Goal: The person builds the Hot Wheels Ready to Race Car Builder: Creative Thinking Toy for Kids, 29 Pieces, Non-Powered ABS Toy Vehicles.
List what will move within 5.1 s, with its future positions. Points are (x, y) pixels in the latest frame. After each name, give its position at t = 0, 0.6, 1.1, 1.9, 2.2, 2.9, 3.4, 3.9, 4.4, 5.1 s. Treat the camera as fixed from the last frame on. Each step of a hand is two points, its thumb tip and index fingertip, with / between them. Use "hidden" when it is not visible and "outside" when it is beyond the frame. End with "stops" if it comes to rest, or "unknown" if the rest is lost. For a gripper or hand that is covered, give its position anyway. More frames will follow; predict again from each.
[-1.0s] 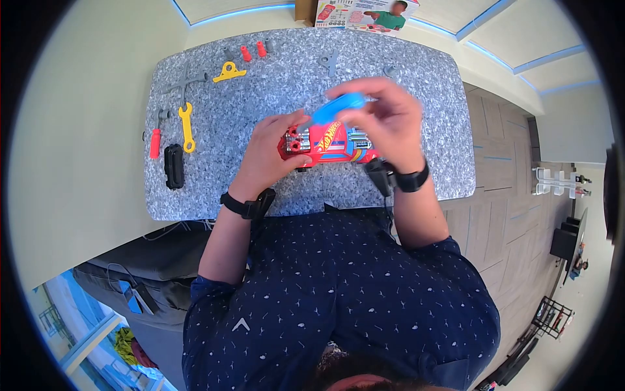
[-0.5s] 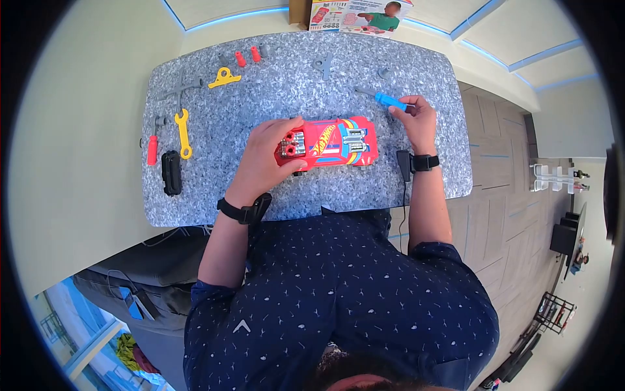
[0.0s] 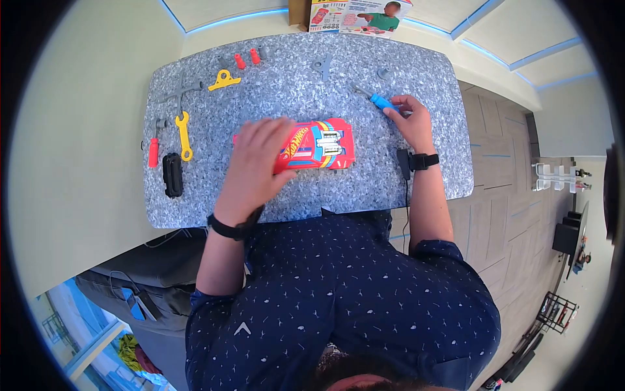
red and yellow toy car: (298, 147) (279, 153) (274, 147) (298, 172) (300, 177) (287, 174) (279, 169) (288, 173) (280, 171) (232, 147)
blue-handled toy screwdriver: (378, 101) (381, 100) (381, 100) (381, 100) (381, 100) (381, 100) (381, 100) (381, 100) (381, 85) (314, 121)
gray bumper plate with ring: (323, 67) (322, 68) (328, 114) (313, 112) (283, 133) (273, 134) (261, 127) (269, 132) (265, 127) (216, 111)
gray plastic screw: (382, 72) (382, 72) (382, 72) (382, 72) (382, 72) (365, 77) (342, 84) (287, 142) (275, 141) (234, 122)
left hand: (290, 175)/(292, 124) (302, 155)/(310, 129) (277, 153)/(267, 125) (298, 155)/(298, 141) (297, 148)/(298, 138) (281, 157)/(278, 139) (271, 151)/(264, 136) (291, 156)/(275, 132) (283, 159)/(264, 136) (248, 143)/(209, 120)
right hand: (386, 111)/(394, 101) (319, 79)/(322, 63) (329, 120)/(316, 113) (321, 111)/(310, 93) (292, 124)/(283, 111) (370, 83)/(378, 69) (343, 88)/(340, 77) (296, 140)/(294, 133) (371, 91)/(387, 84) (331, 132)/(332, 111)

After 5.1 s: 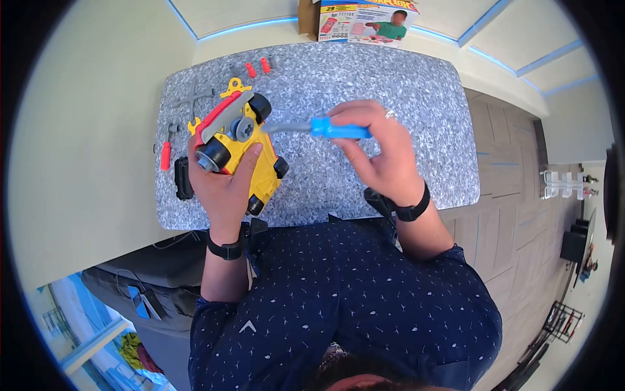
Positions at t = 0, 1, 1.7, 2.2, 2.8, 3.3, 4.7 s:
red and yellow toy car: (242, 152) (257, 143) (258, 149) (257, 156) (261, 156) (261, 162) (339, 111)
blue-handled toy screwdriver: (320, 128) (318, 162) (313, 173) (311, 191) (311, 183) (342, 167) (401, 124)
gray bumper plate with ring: (228, 117) (270, 139) (269, 156) (273, 159) (276, 166) (252, 191) hidden
gray plastic screw: (244, 128) (277, 144) (277, 157) (273, 169) (281, 168) hidden hidden
left hand: (258, 148)/(221, 126) (269, 153)/(239, 126) (269, 158)/(242, 129) (262, 160)/(244, 135) (271, 158)/(252, 136) (277, 183)/(242, 148) (301, 131)/(288, 92)
right hand: (336, 139)/(336, 119) (312, 166)/(317, 165) (299, 183)/(305, 174) (300, 199)/(294, 206) (301, 184)/(299, 190) (338, 137)/(323, 145) (390, 116)/(391, 106)

